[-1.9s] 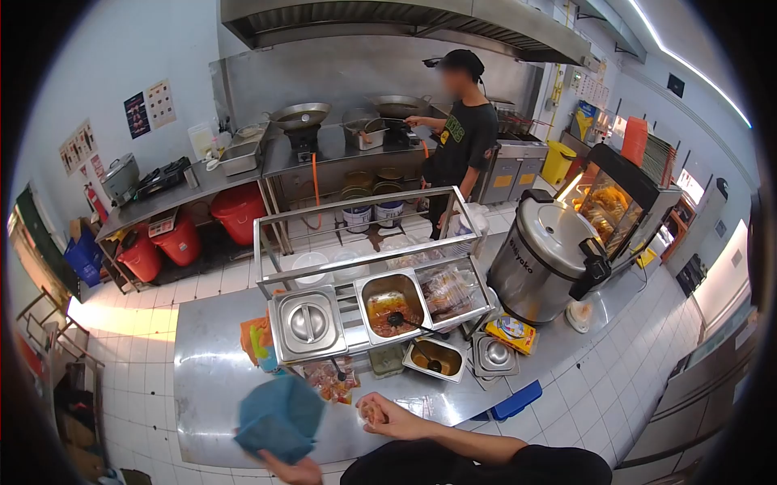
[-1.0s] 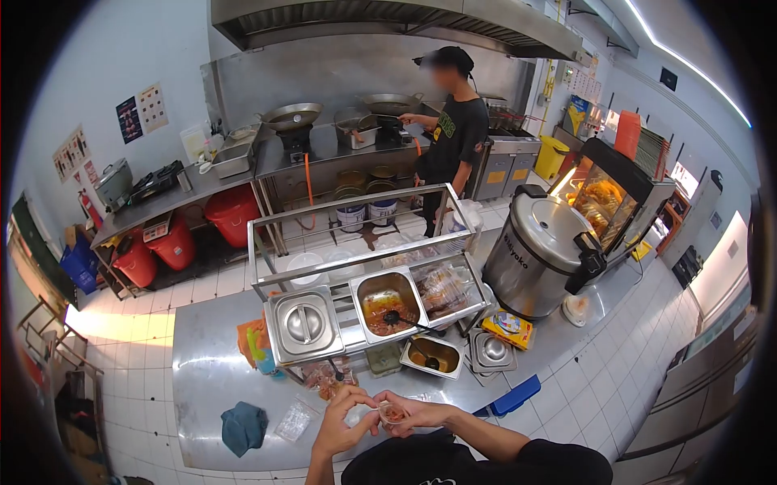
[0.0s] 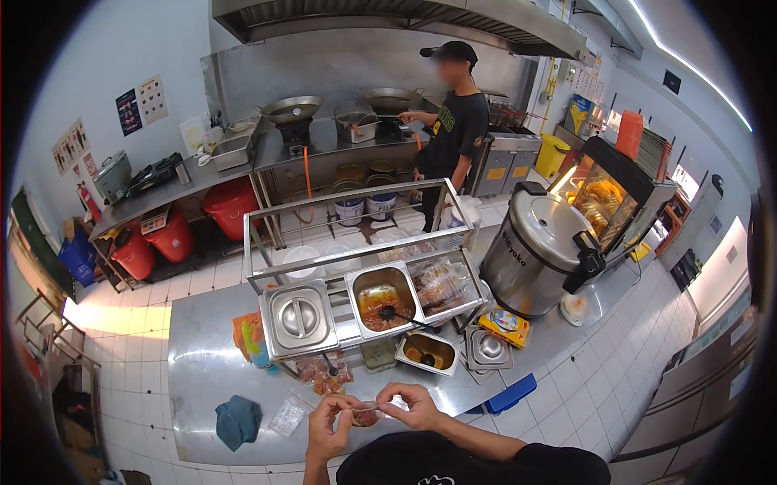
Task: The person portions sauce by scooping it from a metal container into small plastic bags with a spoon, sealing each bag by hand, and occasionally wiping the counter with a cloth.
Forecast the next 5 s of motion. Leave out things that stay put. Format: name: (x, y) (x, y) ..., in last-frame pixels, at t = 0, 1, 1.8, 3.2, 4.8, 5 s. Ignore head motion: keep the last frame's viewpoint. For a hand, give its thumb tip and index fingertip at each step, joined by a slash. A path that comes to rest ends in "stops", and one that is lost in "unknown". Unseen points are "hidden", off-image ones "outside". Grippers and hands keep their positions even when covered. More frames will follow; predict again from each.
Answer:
blue cloth: (238, 421) (238, 421) (238, 421) (307, 427) (215, 422) (215, 422)
small clear plastic bag: (364, 415) (381, 411) (383, 421) hidden hidden hidden
left hand: (350, 410)/(348, 407) (373, 411)/(372, 407) (376, 423)/(377, 420) (309, 442)/(286, 414) unknown
right hand: (382, 408)/(380, 406) (389, 406)/(390, 403) (388, 419)/(389, 416) (334, 407)/(319, 420) (401, 407)/(403, 397) (402, 403)/(405, 398)

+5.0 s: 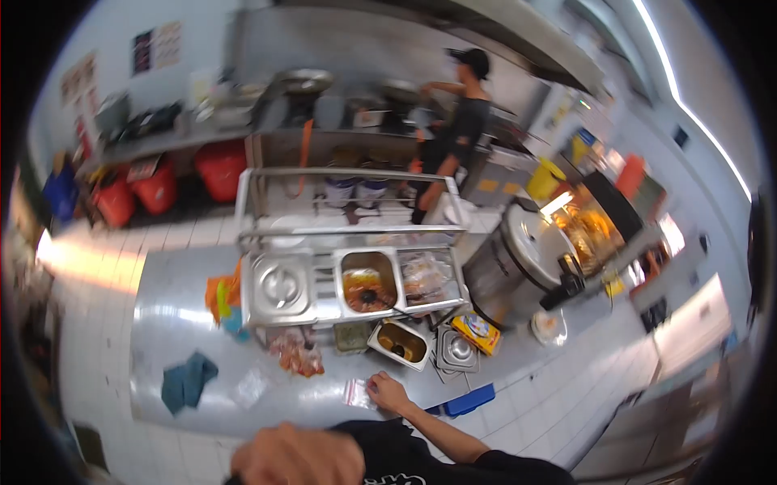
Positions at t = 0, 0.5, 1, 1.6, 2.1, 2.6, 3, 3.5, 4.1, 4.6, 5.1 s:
small clear plastic bag: hidden (352, 393) (354, 394) (356, 395) (362, 399) (358, 395) (357, 390) (357, 395) (366, 401) (355, 394) (367, 406)
left hand: outside (343, 387)/(342, 382) (347, 391)/(344, 393) (353, 389)/(350, 392) (364, 395)/(356, 401) (354, 395)/(345, 404) (353, 394)/(343, 396) (348, 401)/(340, 395) (371, 409)/(368, 388) (362, 397)/(361, 378) (366, 405)/(376, 387)
right hand: (369, 390)/(372, 385) (364, 387)/(363, 384) (379, 374)/(390, 364) (362, 399)/(364, 391) (364, 402)/(366, 402) (364, 397)/(369, 401) (361, 397)/(367, 396) (362, 396)/(371, 390) (370, 402)/(380, 400) (359, 410)/(355, 396) (364, 419)/(366, 409)

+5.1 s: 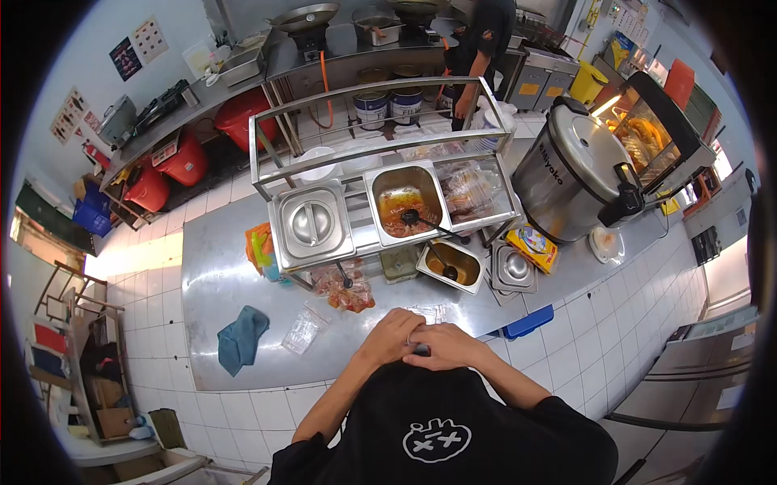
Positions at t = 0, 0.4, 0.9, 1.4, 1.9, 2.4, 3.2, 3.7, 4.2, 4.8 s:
small clear plastic bag: (414, 343) (415, 338) (412, 335) (387, 310) (378, 311) (391, 264) (394, 259) (392, 261) (383, 271) (439, 282)
black long-handled spoon: (425, 223) (425, 223) (425, 223) (425, 218) (435, 211) (420, 216) (430, 213) (437, 207) (442, 211) (448, 211)
left hand: (414, 341)/(423, 321) (421, 342)/(426, 324) (417, 336)/(423, 314) (405, 307)/(401, 297) (393, 306)/(388, 299) (408, 258)/(401, 252) (410, 256)/(401, 245) (411, 258)/(400, 245) (404, 263)/(390, 250) (443, 286)/(438, 261)
right hand: (410, 360)/(414, 346) (409, 363)/(415, 353) (408, 356)/(417, 348) (449, 218)/(442, 215) (455, 191)/(444, 204) (444, 194)/(433, 207) (460, 185)/(451, 201) (473, 180)/(462, 194) (482, 199)/(466, 206) (461, 289)/(452, 280)

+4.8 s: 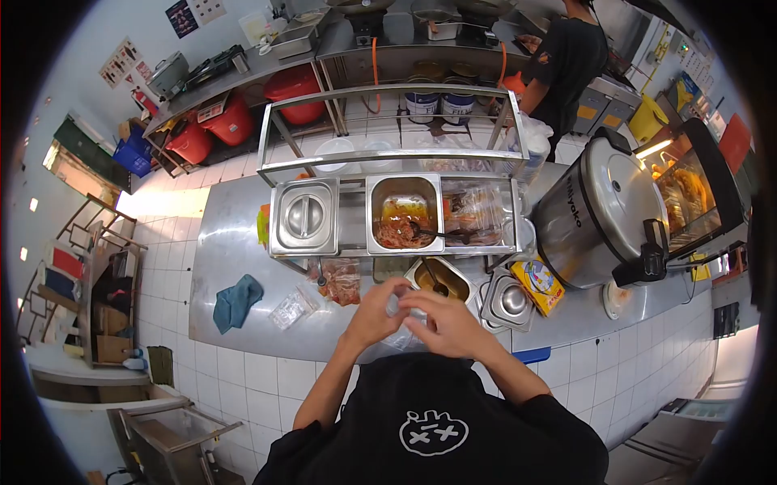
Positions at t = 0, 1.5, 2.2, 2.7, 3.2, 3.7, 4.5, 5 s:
small clear plastic bag: (398, 306) (363, 275) (363, 276) (366, 276) (357, 282) (390, 229) (390, 218) (393, 217)
black long-handled spoon: (432, 234) (389, 248) (397, 244) (387, 249) (419, 222) (440, 194) (425, 210) (417, 231)
left hand: (407, 309)/(407, 283) (380, 270)/(375, 266) (380, 273)/(375, 268) (382, 275)/(377, 268) (377, 282)/(368, 269) (407, 232)/(397, 223) (409, 216)/(396, 204) (407, 222)/(395, 205)
right hand: (411, 321)/(408, 308) (401, 271)/(395, 262) (408, 253)/(401, 253) (390, 264)/(385, 258) (466, 214)/(448, 220) (508, 196)/(486, 198) (491, 219)/(465, 221) (446, 258)/(439, 252)

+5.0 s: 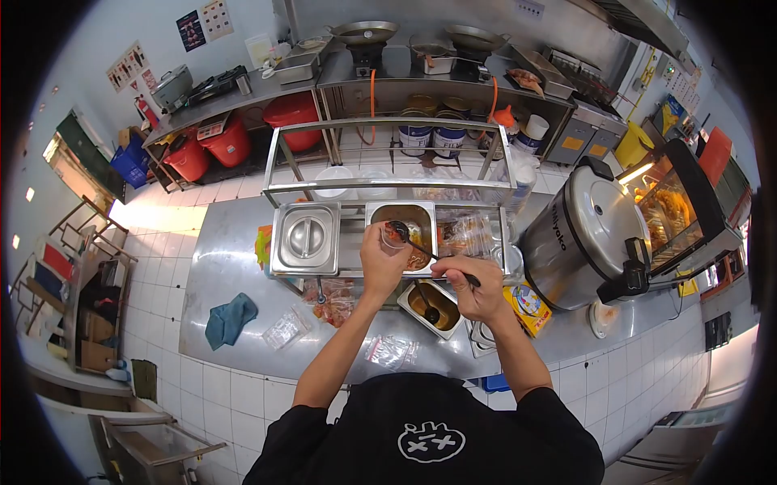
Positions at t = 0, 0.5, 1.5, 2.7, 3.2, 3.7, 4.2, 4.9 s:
small clear plastic bag: (392, 239) (391, 242) (378, 248) (348, 273) (343, 274) (344, 276) (358, 263) (392, 243)
black long-handled spoon: (419, 247) (415, 251) (427, 237) (407, 253) (404, 259) (399, 249) (419, 230) (423, 243)
left hand: (406, 244)/(395, 228) (405, 246)/(396, 230) (392, 246)/(383, 238) (366, 271)/(359, 264) (361, 272)/(354, 265) (362, 275)/(354, 268) (374, 262)/(367, 253) (404, 249)/(393, 229)
right hand: (444, 271)/(438, 267) (433, 281)/(431, 276) (466, 257)/(450, 256) (426, 241)/(418, 252) (429, 234)/(420, 253) (429, 222)/(417, 238) (470, 221)/(456, 229) (457, 253)/(445, 257)

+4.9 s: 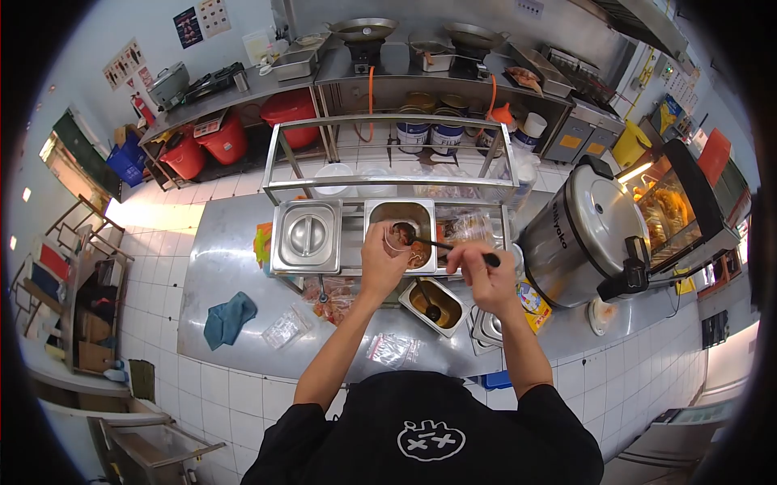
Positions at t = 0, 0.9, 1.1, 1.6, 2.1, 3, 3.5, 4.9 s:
blue cloth: (229, 319) (229, 319) (229, 319) (229, 319) (229, 319) (229, 319) (218, 318) (194, 294)
small clear plastic bag: (396, 241) (395, 243) (396, 242) (368, 251) (379, 315) (375, 352) (258, 309) (249, 338)
black long-handled spoon: (427, 241) (415, 249) (421, 245) (422, 238) (420, 256) stops
left hand: (408, 247)/(397, 227) (404, 245)/(396, 228) (405, 244)/(398, 228) (390, 251)/(379, 233) (361, 303)/(413, 265) (248, 307)/(242, 300) (208, 314)/(213, 312) (238, 331)/(239, 327)
right hand: (465, 251)/(452, 256) (432, 277)/(433, 274) (445, 265)/(440, 267) (450, 224)/(438, 233) (428, 292)/(420, 272) (387, 355)/(390, 353) (262, 312)/(264, 312) (262, 339)/(265, 337)

